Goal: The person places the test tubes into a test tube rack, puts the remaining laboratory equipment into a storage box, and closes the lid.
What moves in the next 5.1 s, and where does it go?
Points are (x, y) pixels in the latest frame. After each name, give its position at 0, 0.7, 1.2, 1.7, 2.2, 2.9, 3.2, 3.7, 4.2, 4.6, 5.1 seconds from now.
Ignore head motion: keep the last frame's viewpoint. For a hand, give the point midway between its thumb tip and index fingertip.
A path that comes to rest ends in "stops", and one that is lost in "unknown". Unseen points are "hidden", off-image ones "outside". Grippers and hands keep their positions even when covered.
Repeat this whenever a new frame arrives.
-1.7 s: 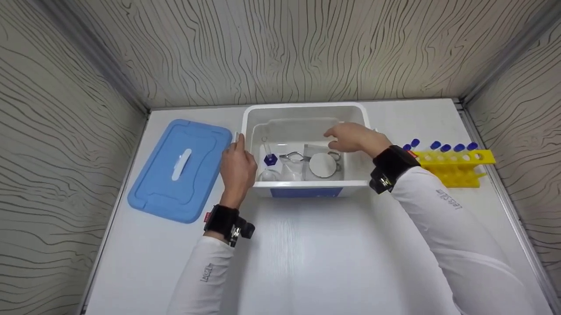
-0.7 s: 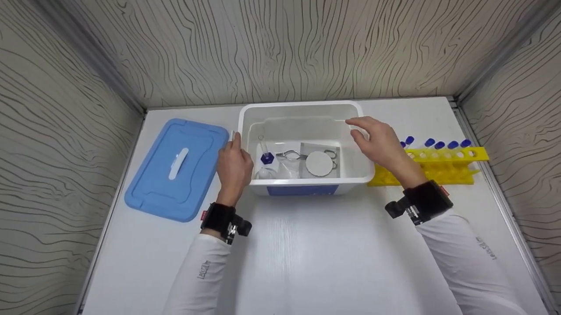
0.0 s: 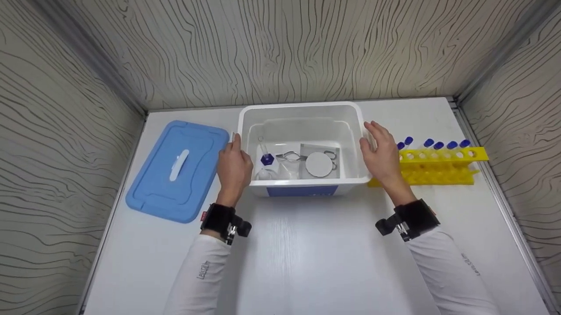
blue plastic box lid with white handle: (178, 171) (178, 171) (178, 171) (178, 171) (178, 171) (178, 171) (178, 170) (184, 173) (191, 180) stops
left hand: (247, 150) (247, 149) (247, 150) (245, 148) (222, 152) (207, 184) (204, 190) (214, 195) (222, 201) (218, 200) (205, 184)

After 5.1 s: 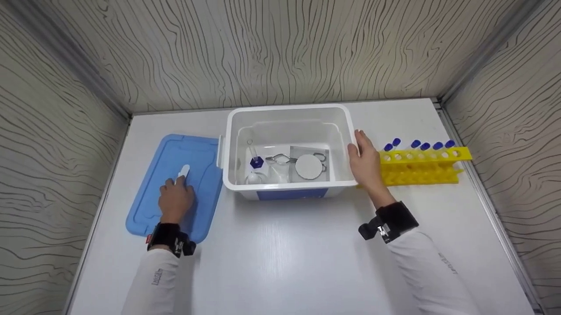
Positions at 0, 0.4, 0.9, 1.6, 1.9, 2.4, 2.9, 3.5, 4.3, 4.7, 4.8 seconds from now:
blue plastic box lid with white handle: (178, 186) (179, 189) (180, 192) (179, 192) (180, 191) (179, 191) (179, 195) (175, 192) (153, 173) (149, 162) (156, 158)
left hand: (193, 190) (196, 192) (195, 194) (192, 195) (192, 194) (191, 194) (192, 200) (185, 195) (160, 174) (156, 164) (162, 160)

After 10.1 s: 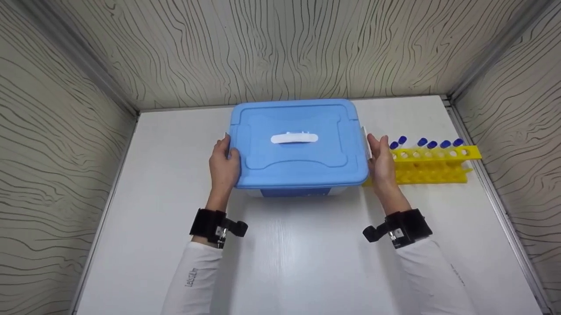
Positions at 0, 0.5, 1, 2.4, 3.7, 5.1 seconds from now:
left hand: (237, 149) (218, 150) (223, 159) (229, 155) (231, 153) (238, 156)
right hand: (382, 142) (385, 144) (383, 150) (379, 146) (375, 145) (369, 148)

